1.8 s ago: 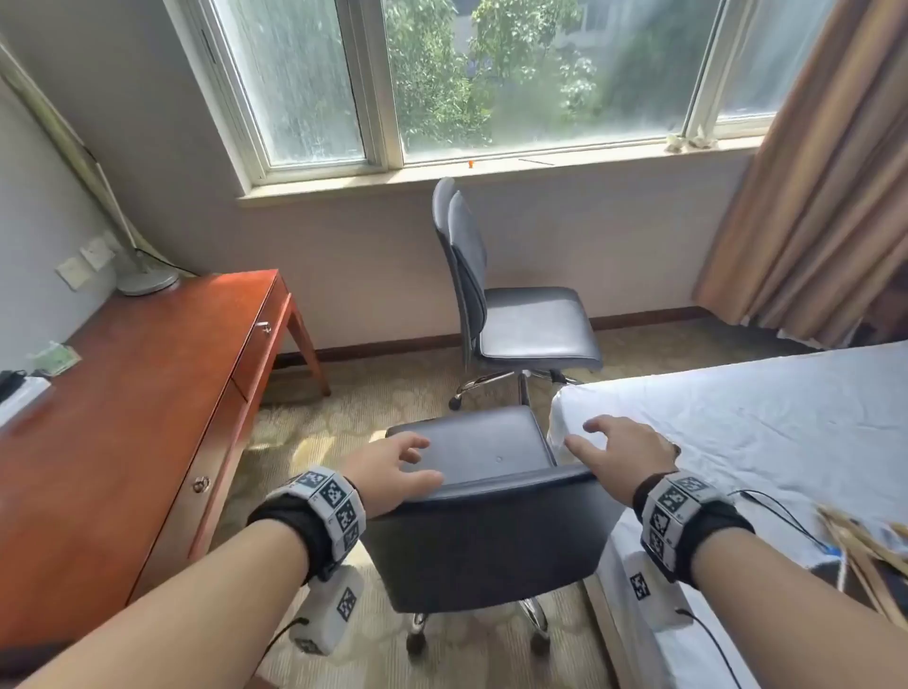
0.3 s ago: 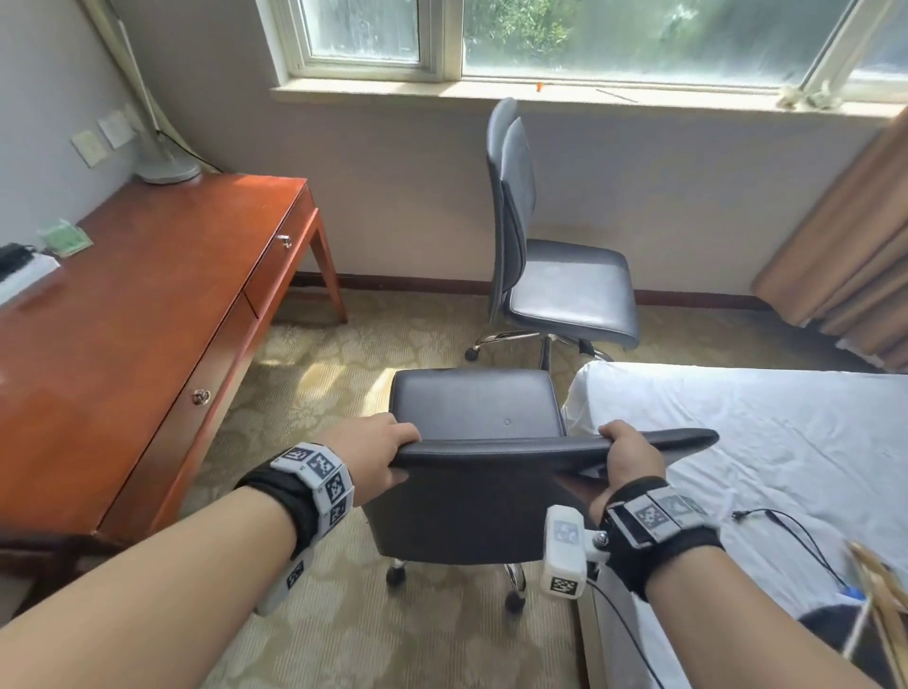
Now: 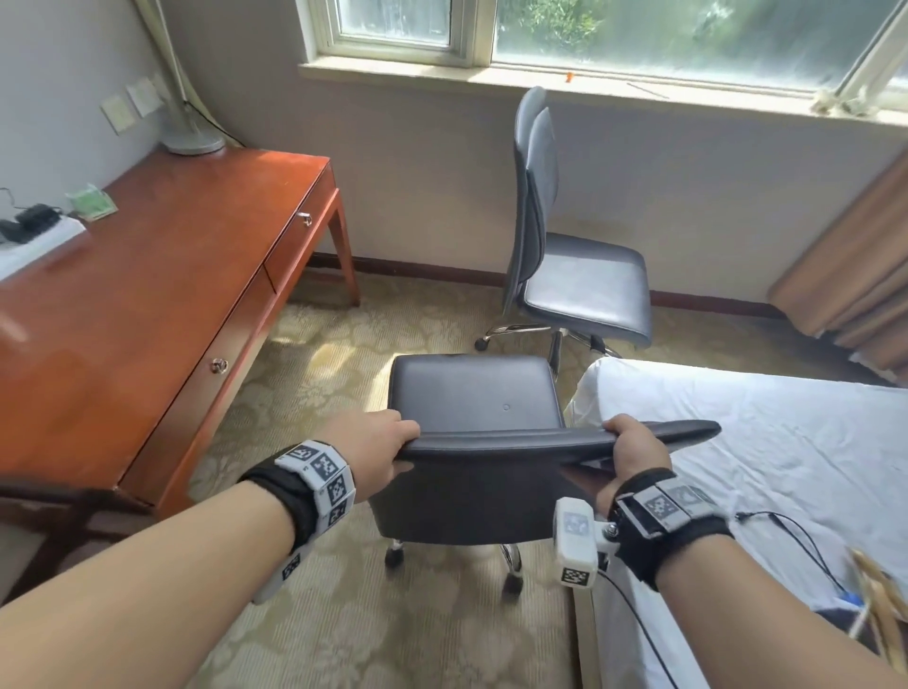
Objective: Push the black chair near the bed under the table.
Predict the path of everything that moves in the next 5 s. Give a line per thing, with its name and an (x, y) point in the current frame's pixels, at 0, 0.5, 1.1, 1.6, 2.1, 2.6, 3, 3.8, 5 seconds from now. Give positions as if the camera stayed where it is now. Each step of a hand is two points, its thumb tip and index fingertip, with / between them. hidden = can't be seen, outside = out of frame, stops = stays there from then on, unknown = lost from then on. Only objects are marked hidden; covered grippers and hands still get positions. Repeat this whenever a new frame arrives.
black swivel office chair: (477, 457) (411, 450) (374, 406) (367, 382) (348, 363) (405, 342) (410, 341) (353, 346) (354, 306)
left hand: (413, 459)/(405, 448) (343, 462)/(332, 452) (317, 436)/(312, 399) (331, 400)/(335, 381) (333, 394)/(317, 361) (406, 380)/(400, 335) (382, 385)/(375, 358) (250, 396)/(247, 384) (346, 333)/(330, 315)
right hand: (594, 422)/(592, 428) (522, 403)/(525, 411) (464, 342)/(465, 352) (457, 307)/(459, 318) (432, 290)/(434, 300) (454, 255)/(462, 266) (452, 271)/(454, 281) (391, 297)/(390, 304) (392, 210)/(429, 192)

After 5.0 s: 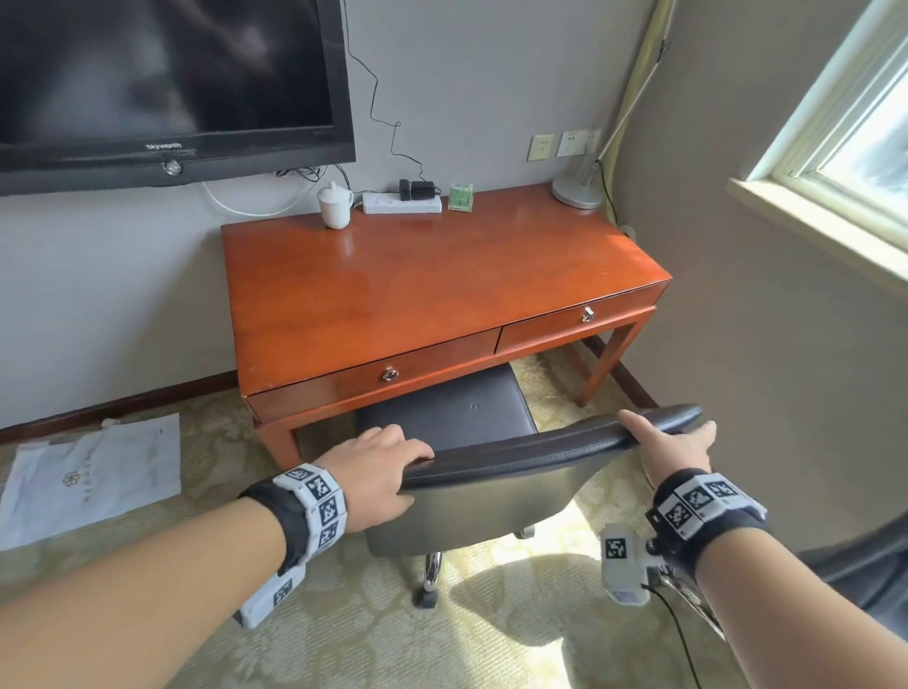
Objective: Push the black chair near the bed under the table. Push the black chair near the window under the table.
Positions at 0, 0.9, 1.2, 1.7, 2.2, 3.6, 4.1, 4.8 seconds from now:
black swivel office chair: (465, 469) (489, 496) (477, 506) (457, 484) (432, 493) (493, 472) (454, 487) (454, 487)
left hand: (416, 492)/(432, 455) (404, 504)/(408, 475) (378, 508)/(384, 490) (352, 495)/(358, 468) (321, 501)/(329, 471) (417, 463)/(414, 430) (478, 395)/(461, 353) outside
right hand: (622, 412)/(707, 427) (627, 421)/(677, 418) (614, 434)/(668, 432) (577, 403)/(623, 395) (551, 406)/(595, 395) (547, 384)/(589, 365) (655, 362)/(688, 359) outside

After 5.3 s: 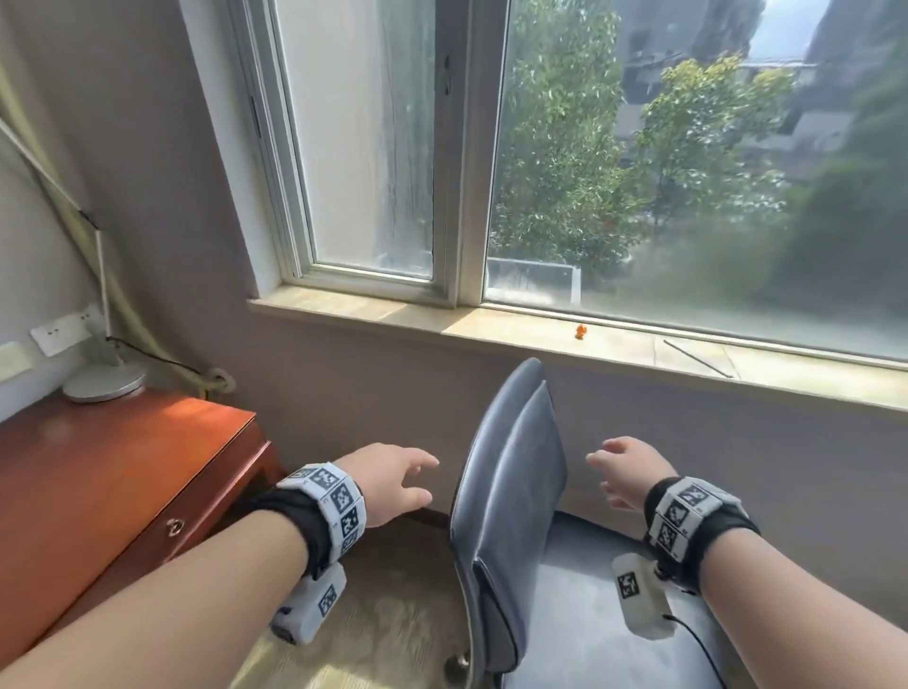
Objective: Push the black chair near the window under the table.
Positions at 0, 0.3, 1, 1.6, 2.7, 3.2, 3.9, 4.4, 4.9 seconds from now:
black swivel office chair: (546, 568) (546, 568) (530, 544) (528, 584) outside outside outside outside outside
left hand: (431, 492)/(439, 460) (430, 443)/(465, 416) (455, 460)/(486, 448) (461, 534)/(479, 517) (514, 614)/(531, 574) (509, 620)/(504, 578) (514, 655)/(506, 586) (526, 682)/(496, 629) outside
right hand: (588, 457)/(594, 449) (577, 454)/(581, 461) (528, 481)/(533, 482) (527, 534)/(532, 533) outside outside outside outside outside

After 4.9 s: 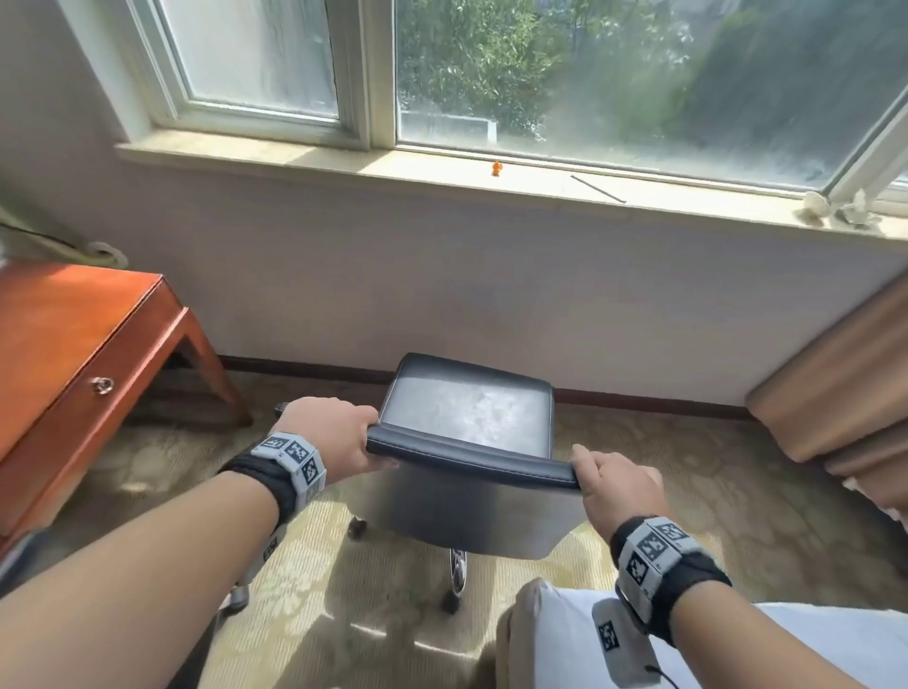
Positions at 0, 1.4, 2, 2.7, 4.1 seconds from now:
black swivel office chair: (463, 469) (334, 470) (296, 440) (351, 394) (310, 372)
left hand: (402, 458)/(371, 429) (278, 551)/(286, 472) (281, 518)/(269, 440) (384, 437)/(342, 384) (282, 420)/(276, 411)
right hand: (586, 445)/(589, 494) (448, 346)/(448, 352) (405, 309)/(410, 292) (397, 260)/(392, 257) (334, 254)/(344, 260)

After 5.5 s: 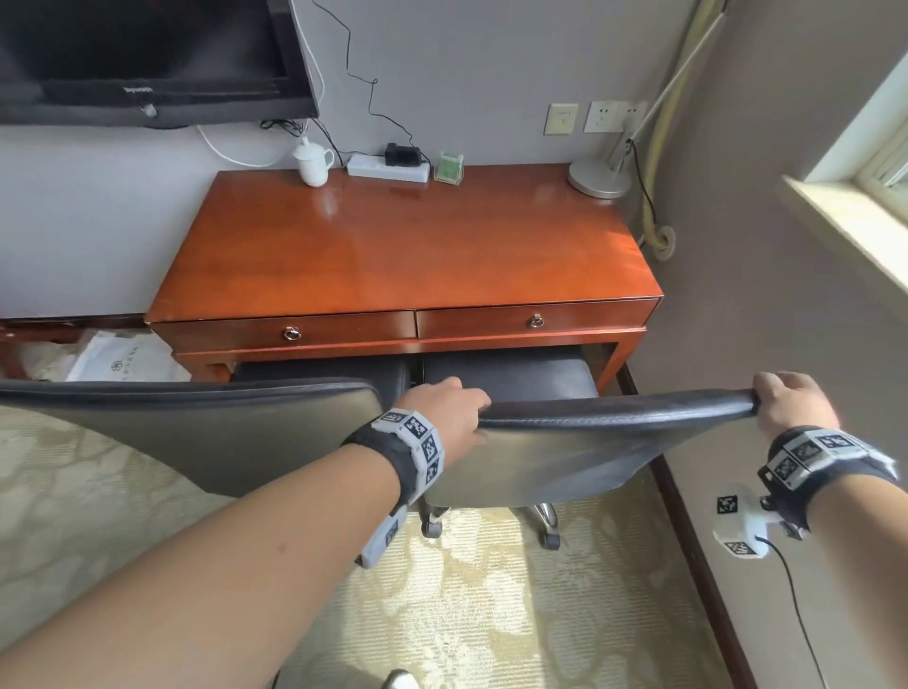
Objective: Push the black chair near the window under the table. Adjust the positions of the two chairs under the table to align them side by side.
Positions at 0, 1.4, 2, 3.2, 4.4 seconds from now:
black swivel office chair: (255, 438) (255, 438) (243, 452) (294, 429) (277, 441)
black swivel office chair: (532, 438) (468, 442) (433, 443) (551, 409) (493, 415)
left hand: (487, 430)/(488, 403) (273, 412)/(261, 350) (259, 440)/(228, 424) (488, 396)/(508, 381) (272, 412)/(283, 384)
right hand: (760, 381)/(757, 406) (446, 367)/(455, 357) (420, 389)/(451, 407) (693, 348)/(713, 337) (511, 382)/(548, 369)

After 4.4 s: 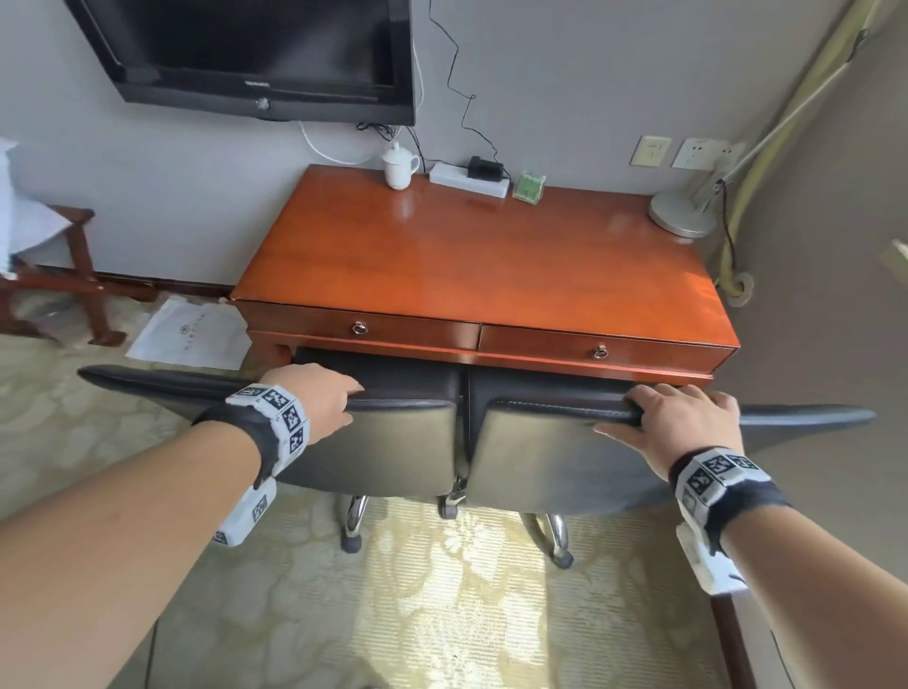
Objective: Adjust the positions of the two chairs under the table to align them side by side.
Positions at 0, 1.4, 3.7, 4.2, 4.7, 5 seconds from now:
left hand: (355, 408)/(365, 381) (376, 397)/(376, 384) (288, 363)/(288, 367) (284, 368)/(284, 370) (220, 337)/(206, 383) (271, 333)/(235, 276)
right hand: (595, 418)/(628, 410) (576, 415)/(612, 420) (644, 401)/(642, 409) (640, 399)/(638, 403) (683, 379)/(678, 431) (673, 371)/(748, 345)

